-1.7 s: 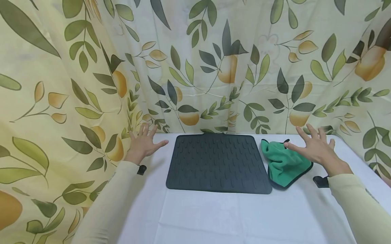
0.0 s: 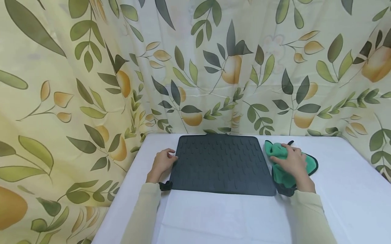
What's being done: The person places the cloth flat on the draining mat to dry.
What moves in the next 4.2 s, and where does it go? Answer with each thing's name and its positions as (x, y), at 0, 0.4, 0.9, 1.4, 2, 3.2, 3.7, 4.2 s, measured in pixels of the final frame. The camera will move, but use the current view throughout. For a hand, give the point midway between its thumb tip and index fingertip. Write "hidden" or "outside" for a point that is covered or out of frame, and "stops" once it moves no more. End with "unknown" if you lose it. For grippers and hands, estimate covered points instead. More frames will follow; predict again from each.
green cloth with black trim: (288, 164) (288, 164) (287, 164) (283, 159) (283, 154) (268, 147) (256, 148) (244, 151)
right hand: (284, 150) (285, 155) (289, 157) (293, 150) (296, 142) (278, 134) (266, 134) (253, 138)

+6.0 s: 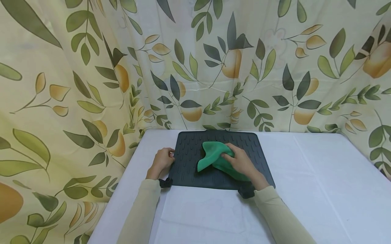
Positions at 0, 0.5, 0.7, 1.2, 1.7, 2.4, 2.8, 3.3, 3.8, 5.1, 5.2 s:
left hand: (181, 154) (183, 153) (186, 152) (201, 158) (205, 167) (198, 153) (195, 152) (195, 164) (196, 164) (207, 144) (208, 146)
right hand: (228, 151) (231, 150) (236, 148) (251, 149) (255, 163) (260, 154) (262, 152) (260, 163) (259, 161) (240, 144) (239, 147)

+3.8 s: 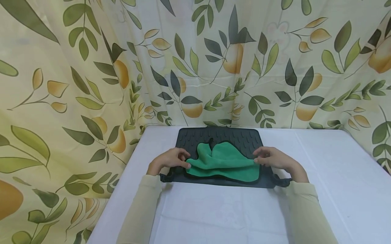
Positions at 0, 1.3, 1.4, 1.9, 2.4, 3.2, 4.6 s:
green cloth with black trim: (222, 163) (221, 163) (222, 163) (222, 162) (222, 156) (221, 154) (221, 150)
left hand: (197, 161) (208, 140) (209, 143) (208, 146) (202, 137) (197, 134) (198, 126)
right hand: (260, 158) (241, 141) (241, 144) (242, 145) (252, 137) (256, 137) (255, 129)

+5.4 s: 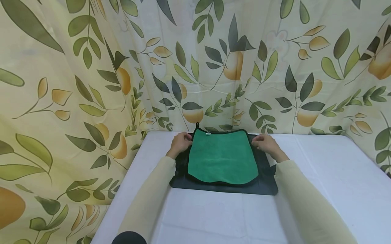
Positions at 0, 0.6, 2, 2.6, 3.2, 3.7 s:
left hand: (199, 140) (200, 165) (197, 169) (197, 171) stops
right hand: (259, 142) (262, 160) (263, 174) (265, 175) (263, 175) (262, 177)

